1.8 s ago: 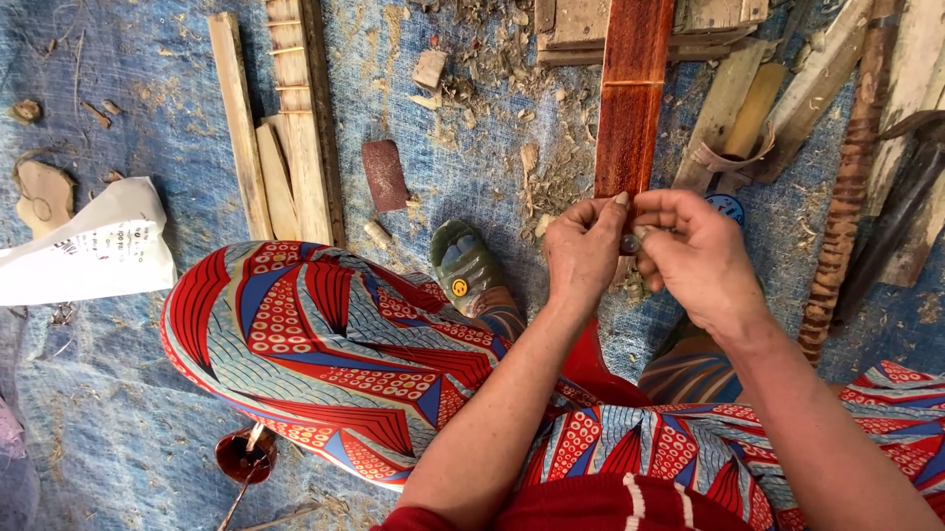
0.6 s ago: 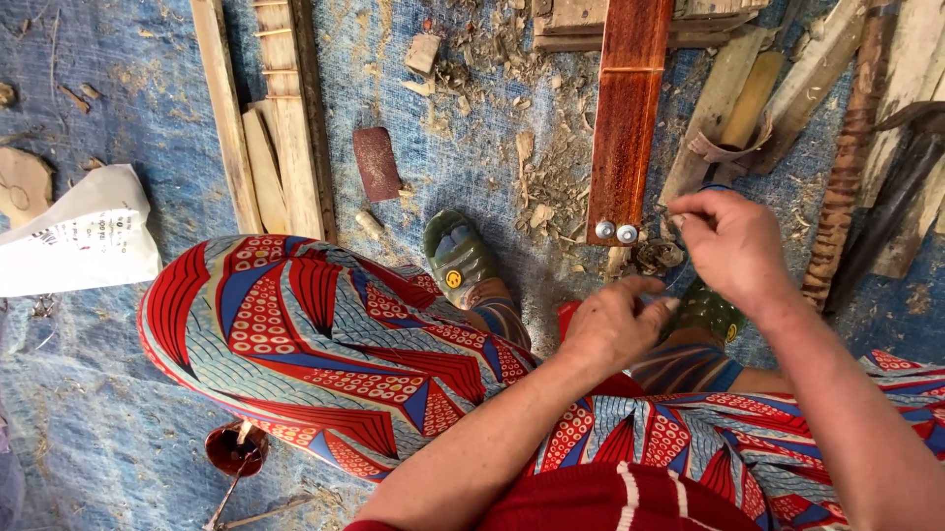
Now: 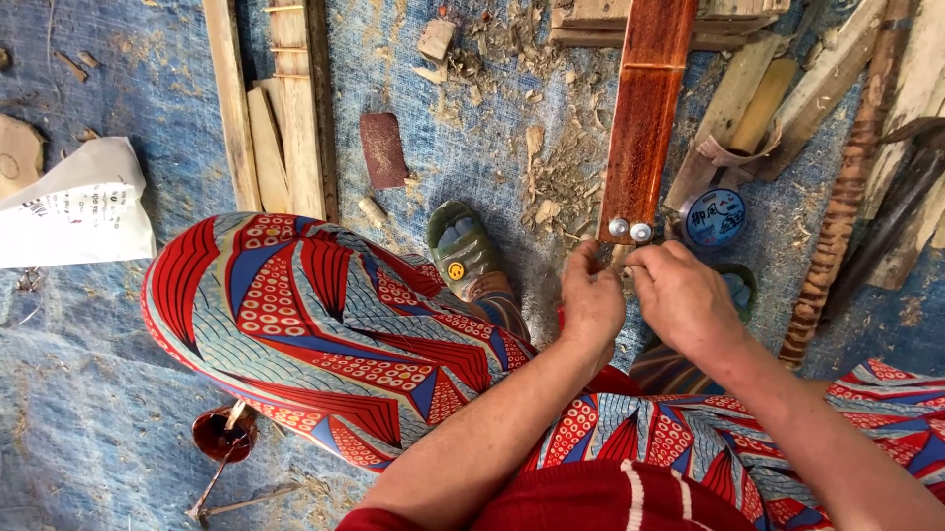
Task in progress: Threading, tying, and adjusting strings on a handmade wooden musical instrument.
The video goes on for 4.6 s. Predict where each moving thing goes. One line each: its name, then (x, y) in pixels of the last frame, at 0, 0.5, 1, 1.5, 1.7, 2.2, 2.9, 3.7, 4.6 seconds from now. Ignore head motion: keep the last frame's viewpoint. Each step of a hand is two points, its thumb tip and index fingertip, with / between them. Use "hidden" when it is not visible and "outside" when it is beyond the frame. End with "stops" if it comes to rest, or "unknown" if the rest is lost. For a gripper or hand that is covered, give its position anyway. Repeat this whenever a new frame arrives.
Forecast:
thin nylon string: (620, 265) (620, 239) (639, 231) (635, 248) (624, 248) (626, 236) (648, 239) (627, 234) (629, 235)
right hand: (632, 274)/(631, 264) (640, 218)/(639, 218) (679, 207)/(678, 201) (664, 260)/(665, 254) (638, 255)/(641, 248) (651, 223)/(648, 215) (690, 235)/(693, 232) (655, 220)/(647, 216) (655, 234)/(651, 230)

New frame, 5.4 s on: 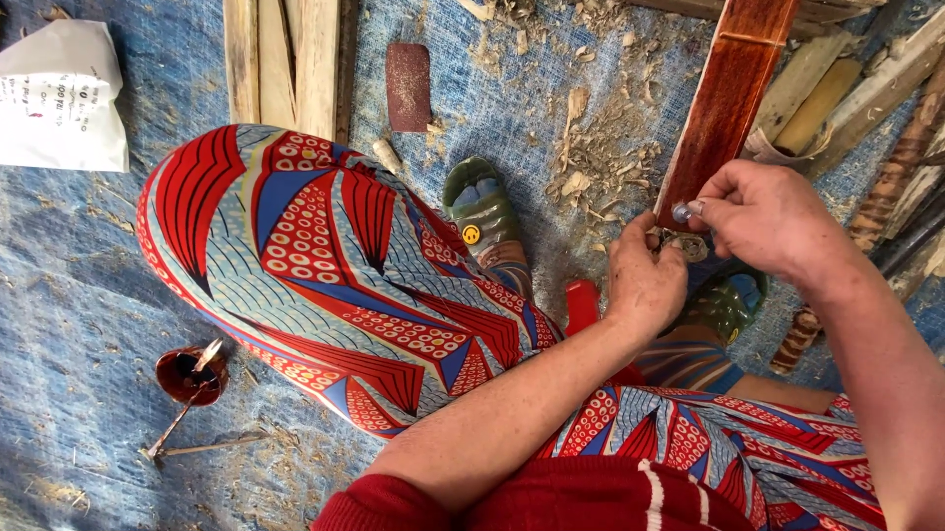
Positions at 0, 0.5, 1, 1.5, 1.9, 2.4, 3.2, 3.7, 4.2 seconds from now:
sickle with long striped wooden handle: (901, 162) (901, 162) (901, 162) (901, 162) (901, 162) (901, 162) (911, 205) hidden hidden
thin nylon string: (682, 223) (690, 219) (707, 206) (687, 256) (645, 261) (647, 241) (661, 237) (661, 243) (655, 247)
left hand: (668, 254)/(645, 218) (670, 253)/(646, 219) (667, 253)/(642, 217) (662, 261)/(669, 250) (650, 247)/(643, 244) (648, 247)/(644, 247) (657, 252)/(658, 248) (659, 253)/(656, 254) (652, 258)/(652, 259)
right hand: (702, 213)/(701, 218) (709, 193)/(707, 197) (738, 175)/(738, 185) (717, 282)/(721, 285) (643, 314)/(633, 289) (676, 287)/(668, 283) (871, 165)/(880, 166) unknown

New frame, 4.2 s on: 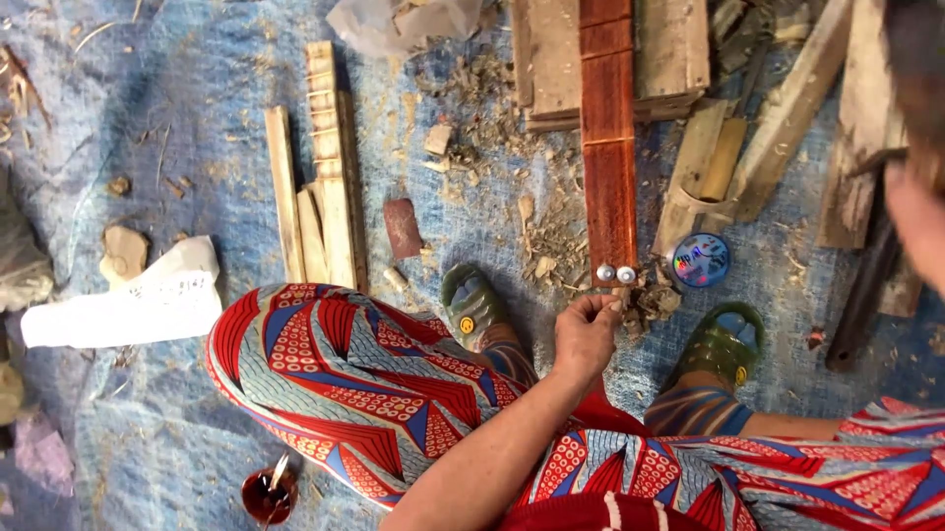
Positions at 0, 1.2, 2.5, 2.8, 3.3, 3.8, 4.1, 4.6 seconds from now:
sickle with long striped wooden handle: hidden (769, 322) hidden (776, 317) (773, 324) (755, 317) (770, 327) (749, 322)

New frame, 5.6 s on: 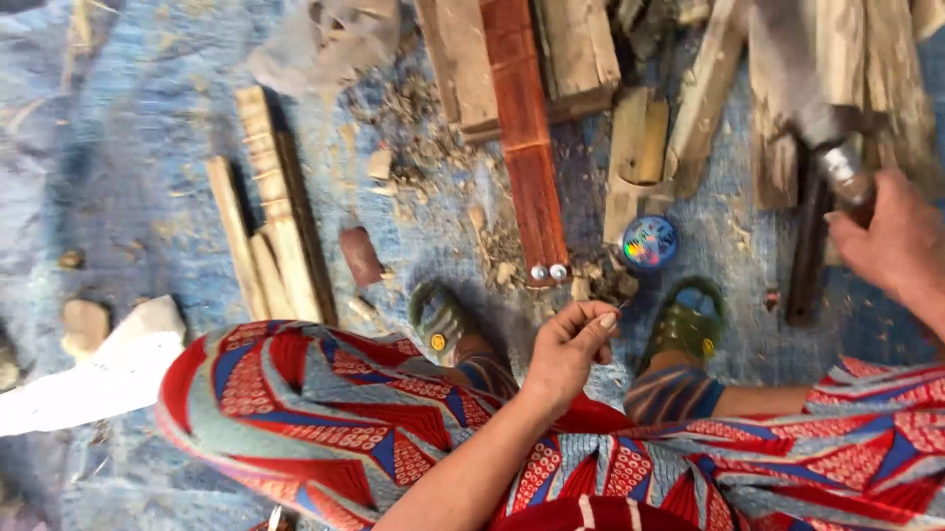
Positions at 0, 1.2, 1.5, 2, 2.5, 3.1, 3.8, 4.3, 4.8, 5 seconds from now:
sickle with long striped wooden handle: (827, 140) (801, 176) stops
thin nylon string: (617, 310) (651, 290) (656, 283) (746, 256) (701, 287) (703, 286) (716, 292) (719, 285) (715, 277) (715, 278)
left hand: (610, 323)/(614, 319) (637, 301)/(644, 298) (659, 303)/(658, 301) (694, 308)/(695, 289) (685, 294)/(684, 269) (671, 283)/(669, 245) (693, 297)/(678, 273) (698, 298)/(688, 260) (694, 293)/(691, 258) (697, 285)/(702, 255)
right hand: (836, 221)/(864, 199) (749, 250)/(711, 237) (738, 301)/(664, 282) (813, 248)/(800, 234) (739, 299)/(729, 286) (743, 298)/(731, 276) (737, 321)/(739, 300) (740, 315)/(742, 299) (743, 303)/(748, 285) (743, 306)/(742, 282)

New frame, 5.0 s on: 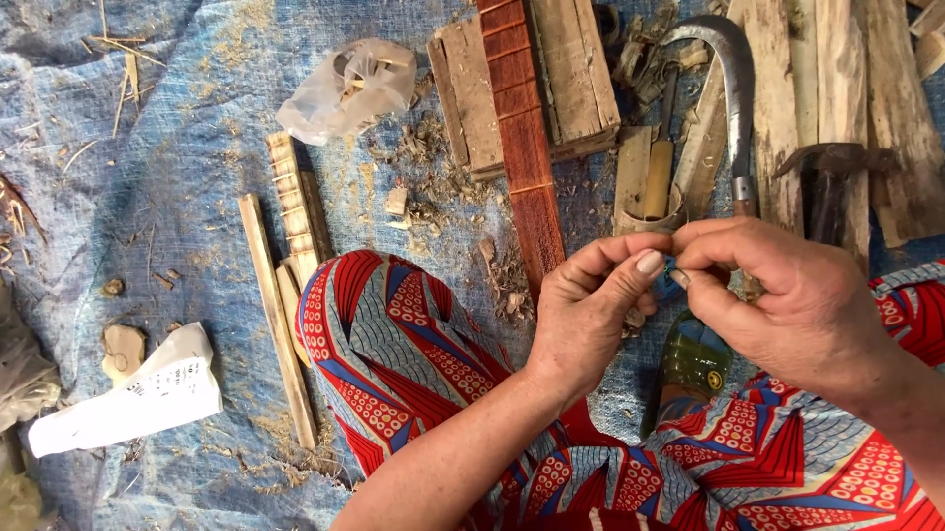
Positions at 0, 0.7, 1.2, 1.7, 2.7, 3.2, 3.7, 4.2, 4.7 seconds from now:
thin nylon string: (669, 263) (690, 276) (668, 286) (667, 272) (680, 270) (682, 272) (679, 269) (670, 290) (672, 279)
left hand: (653, 268)/(658, 243) (674, 291)/(693, 299) (664, 301)/(655, 318) (658, 272)/(661, 280) (661, 283)/(675, 266) (661, 288)/(677, 267) (663, 289)/(672, 276) (662, 311)/(670, 302) (654, 289)/(657, 274)
right hand: (695, 286)/(690, 264) (715, 274)/(689, 274) (690, 279)/(675, 279) (686, 272)/(683, 253) (692, 280)/(702, 270) (690, 287)/(705, 275) (682, 305)/(700, 282) (703, 309)/(678, 266) (698, 300)/(683, 269)

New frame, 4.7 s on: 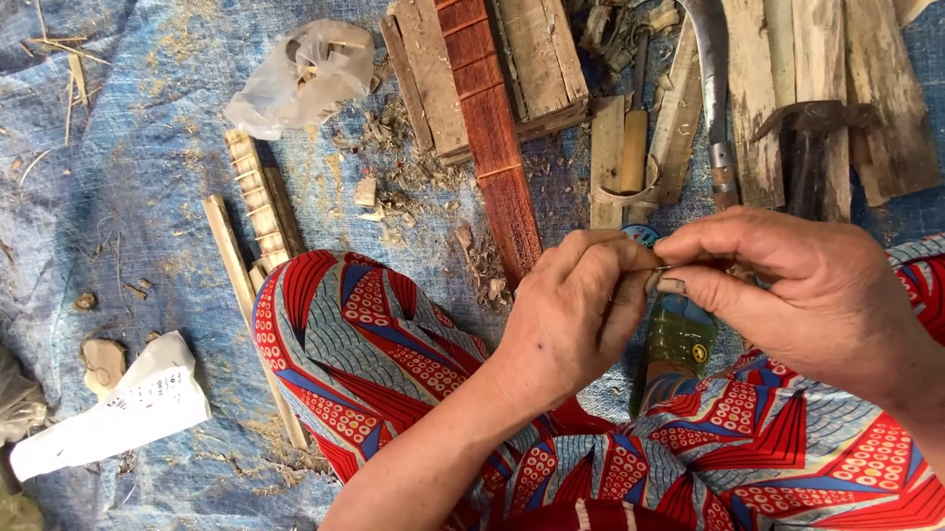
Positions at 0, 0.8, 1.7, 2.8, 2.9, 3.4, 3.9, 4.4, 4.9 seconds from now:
thin nylon string: (659, 270) (659, 278) (669, 275) (677, 269) (676, 266) (678, 268) (681, 265) (675, 270) (686, 259)
left hand: (639, 282)/(641, 267) (639, 285)/(648, 263) (671, 299)/(661, 281) (655, 288)/(659, 281) (658, 290)/(660, 279) (662, 291)/(663, 273) (664, 295)/(656, 261) (661, 291)/(664, 269) (658, 286)/(653, 272)
right hand: (688, 290)/(670, 257) (691, 292)/(670, 282) (704, 276)/(686, 261) (716, 286)/(693, 267) (707, 285)/(686, 260) (704, 288)/(699, 268) (702, 289)/(698, 270) (699, 293)/(684, 269) (732, 252)/(716, 233)

